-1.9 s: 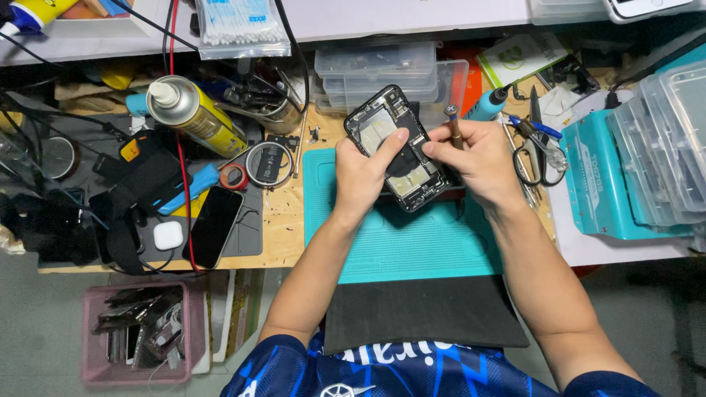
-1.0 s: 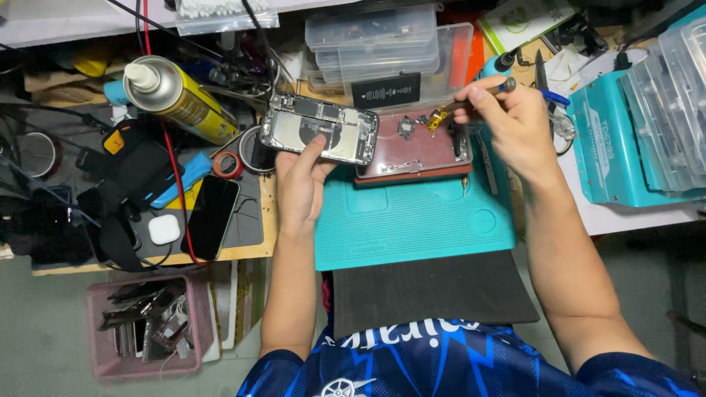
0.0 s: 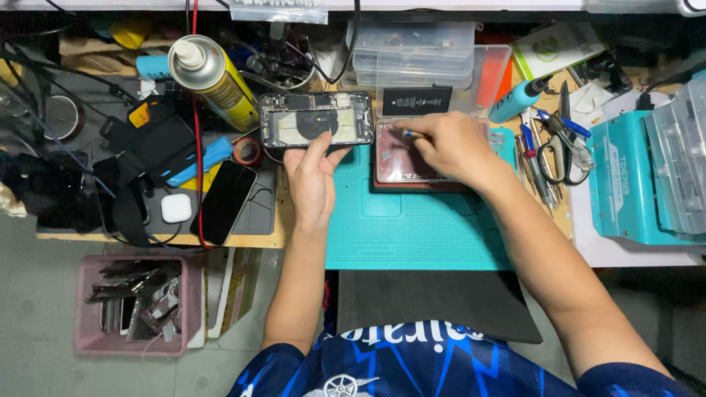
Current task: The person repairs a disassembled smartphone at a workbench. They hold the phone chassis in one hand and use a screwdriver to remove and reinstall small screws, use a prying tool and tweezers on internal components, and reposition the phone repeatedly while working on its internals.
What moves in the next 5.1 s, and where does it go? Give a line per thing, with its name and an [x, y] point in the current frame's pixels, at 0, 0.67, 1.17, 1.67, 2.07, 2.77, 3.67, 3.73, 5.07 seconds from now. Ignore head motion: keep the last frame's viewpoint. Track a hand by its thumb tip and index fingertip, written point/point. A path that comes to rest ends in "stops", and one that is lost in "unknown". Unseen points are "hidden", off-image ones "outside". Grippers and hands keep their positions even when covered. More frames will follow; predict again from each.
opened smartphone chassis: [317, 120] [326, 120] [322, 121] [317, 123] [321, 127] [324, 129] [332, 127] [325, 128] [334, 123]
gold precision screwdriver with blue ring: [415, 136] [405, 148] [425, 145] [453, 100] [430, 109] [448, 105] [463, 106] [475, 122] [440, 128]
left hand: [325, 135]/[325, 118] [335, 136]/[336, 119] [329, 135]/[331, 119] [326, 136]/[326, 121] [330, 141]/[333, 126] [335, 143]/[337, 127] [340, 142]/[339, 124] [337, 144]/[335, 125] [336, 138]/[344, 120]
right hand: [416, 137]/[397, 123] [414, 151]/[391, 129] [429, 148]/[428, 141] [450, 89]/[434, 111] [420, 109]/[422, 110] [434, 112]/[440, 101] [465, 89]/[436, 99] [487, 80]/[449, 100] [430, 148]/[442, 133]

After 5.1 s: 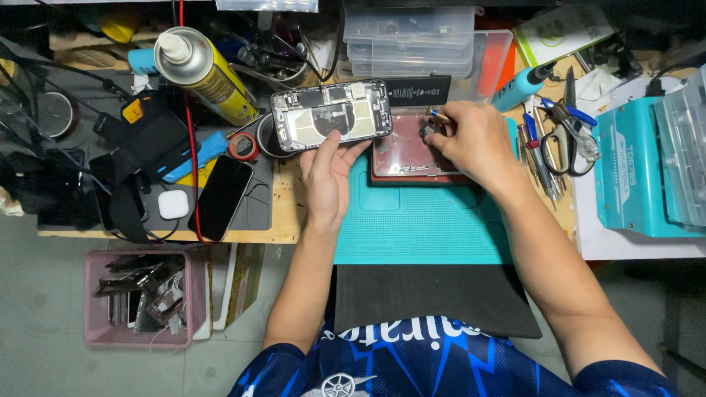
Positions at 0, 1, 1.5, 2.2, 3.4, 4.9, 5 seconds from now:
opened smartphone chassis: [331, 115] [376, 115] [391, 131] [374, 125] [393, 143] [404, 149] [404, 149]
gold precision screwdriver with blue ring: [441, 118] [514, 90] [512, 88] [493, 106] [520, 104] [548, 122] [551, 125]
small black phone speaker module: [428, 130] [461, 106] [481, 106] [441, 130] [464, 111] [472, 128] [473, 130]
left hand: [334, 131]/[342, 112] [375, 134]/[383, 115] [391, 142]/[399, 133] [387, 141]/[390, 123] [383, 135]/[374, 112] [447, 141]/[450, 131] [448, 141]/[451, 135]
right hand: [431, 139]/[443, 124] [475, 112]/[474, 95] [494, 113]/[506, 117] [455, 125]/[453, 116] [484, 118]/[485, 105] [490, 139]/[500, 125] [492, 142]/[503, 128]

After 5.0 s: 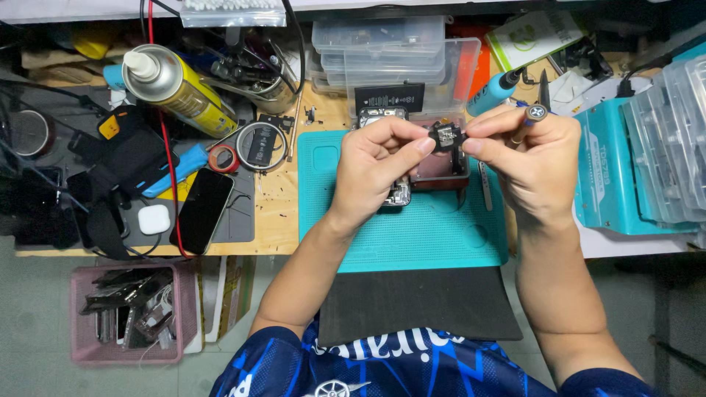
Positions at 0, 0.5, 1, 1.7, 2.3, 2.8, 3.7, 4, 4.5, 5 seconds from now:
gold precision screwdriver with blue ring: [524, 128] [532, 129] [536, 134] [505, 133] [461, 125] [456, 131] [451, 140] [454, 137] [480, 114] [465, 89]
small black phone speaker module: [446, 137] [453, 137] [455, 141] [445, 144] [424, 140] [423, 142] [418, 134] [416, 133] [443, 114] [443, 93]
left hand: [425, 147]/[428, 140] [436, 154]/[442, 118] [438, 162]/[444, 125] [426, 149]/[433, 132] [421, 148]/[418, 141] [416, 149]/[413, 144] [405, 138]/[401, 136] [405, 137]/[400, 134] [392, 134]/[384, 114] [361, 149]/[351, 135]
right hand: [468, 146]/[478, 132] [474, 147]/[484, 138] [476, 151]/[488, 144] [463, 150]/[468, 139] [430, 139]/[433, 138] [428, 151]/[431, 145] [430, 154]/[436, 153] [436, 144]/[439, 155] [454, 117]/[457, 116] [451, 89]/[452, 77]

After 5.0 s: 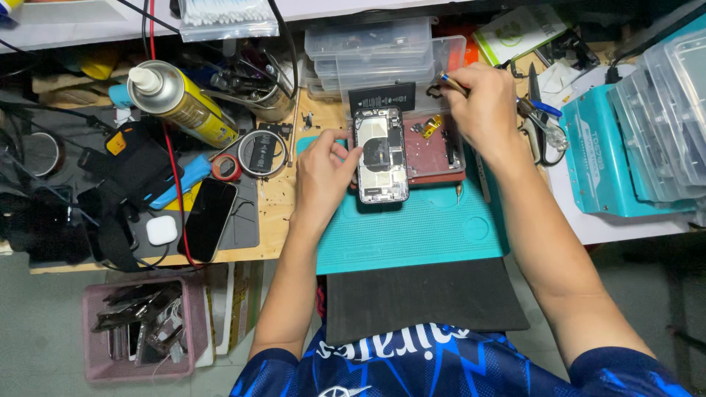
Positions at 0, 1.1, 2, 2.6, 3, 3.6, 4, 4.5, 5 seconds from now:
opened smartphone chassis: [381, 156] [316, 138] [318, 146] [317, 145] [343, 150] [418, 128] [421, 125] [416, 127] [406, 126]
gold precision screwdriver with blue ring: [456, 86] [424, 102] [407, 100] [403, 106] [452, 98] [504, 108] [505, 113] [501, 117] [513, 114]
left hand: [359, 151]/[348, 138] [293, 138]/[301, 148] [296, 146]/[304, 155] [296, 146]/[302, 154] [327, 162]/[293, 129] [419, 161]/[418, 135] [427, 156]/[423, 143] [423, 153]/[419, 144] [411, 149]/[392, 105]
right hand: [443, 87]/[443, 76] [406, 114]/[405, 104] [393, 109]/[395, 103] [391, 116]/[393, 110] [438, 113]/[445, 91] [491, 124]/[500, 105] [489, 129]/[502, 109] [482, 132]/[497, 115] [487, 125]/[510, 96]

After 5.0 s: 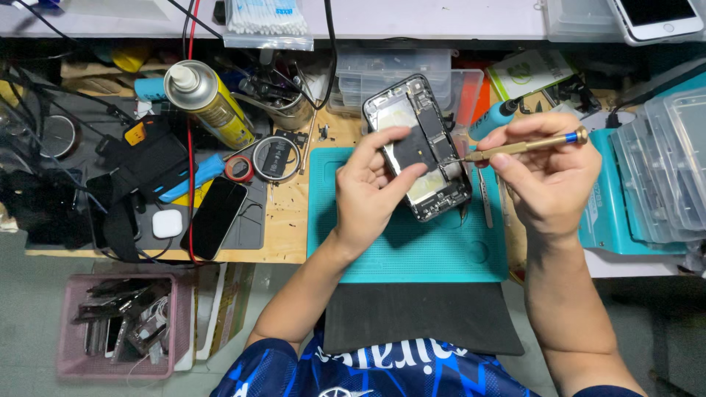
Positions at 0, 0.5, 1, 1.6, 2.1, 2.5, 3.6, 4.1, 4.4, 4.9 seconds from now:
opened smartphone chassis: [418, 148] [395, 122] [393, 122] [389, 122] [384, 127] [387, 130] [367, 131] [365, 135] [363, 138] [344, 145]
gold precision screwdriver with blue ring: [521, 147] [487, 171] [476, 171] [462, 167] [451, 158] [460, 150] [458, 138] [456, 142] [454, 147] [428, 146]
left hand: [421, 169]/[407, 126] [395, 143]/[333, 86] [395, 145]/[334, 88] [395, 148]/[314, 96] [400, 148]/[404, 142] [400, 146]/[406, 130] [405, 154]/[402, 135] [406, 154]/[412, 133] [411, 157]/[405, 136] [388, 144]/[389, 134]
right hand: [496, 155]/[519, 130] [464, 176]/[521, 130] [455, 176]/[499, 137] [446, 167]/[476, 138] [459, 164]/[459, 141] [463, 150]/[465, 126] [464, 138]/[470, 106] [466, 142]/[468, 110] [459, 144]/[460, 120] [454, 166]/[454, 155]

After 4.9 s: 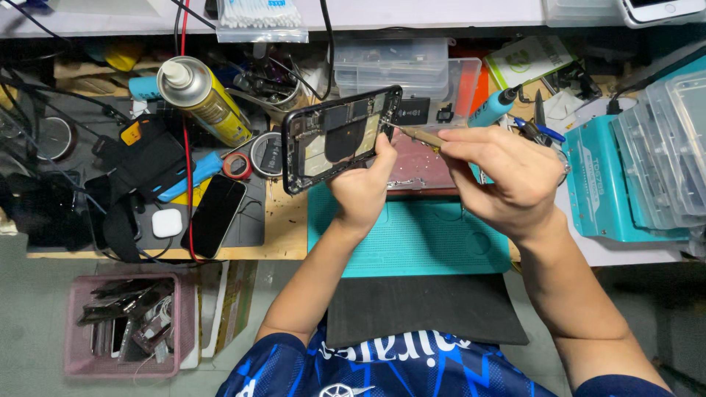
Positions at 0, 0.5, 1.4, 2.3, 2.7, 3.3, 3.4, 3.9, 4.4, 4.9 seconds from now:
opened smartphone chassis: [342, 139] [375, 164] [378, 158] [381, 147] [382, 147] [392, 145] [389, 146] [377, 145] [366, 141] [368, 142]
gold precision screwdriver with blue ring: [427, 138] [429, 144] [433, 144] [443, 143] [444, 147] [451, 145] [450, 145] [445, 148] [437, 145] [434, 147]
left hand: [387, 137]/[387, 126] [392, 141]/[392, 107] [395, 140]/[395, 109] [404, 137]/[404, 132] [403, 140]/[402, 137] [411, 140]/[413, 137] [410, 138]/[410, 137] [403, 140]/[406, 135] [397, 138]/[405, 133] [396, 137]/[396, 132]
right hand: [453, 157]/[453, 146] [436, 151]/[437, 146] [427, 146]/[436, 132] [436, 142]/[444, 131] [432, 148]/[443, 133] [441, 144]/[450, 131] [437, 144]/[446, 132] [430, 144]/[439, 133] [423, 146]/[429, 131] [420, 146]/[425, 133]

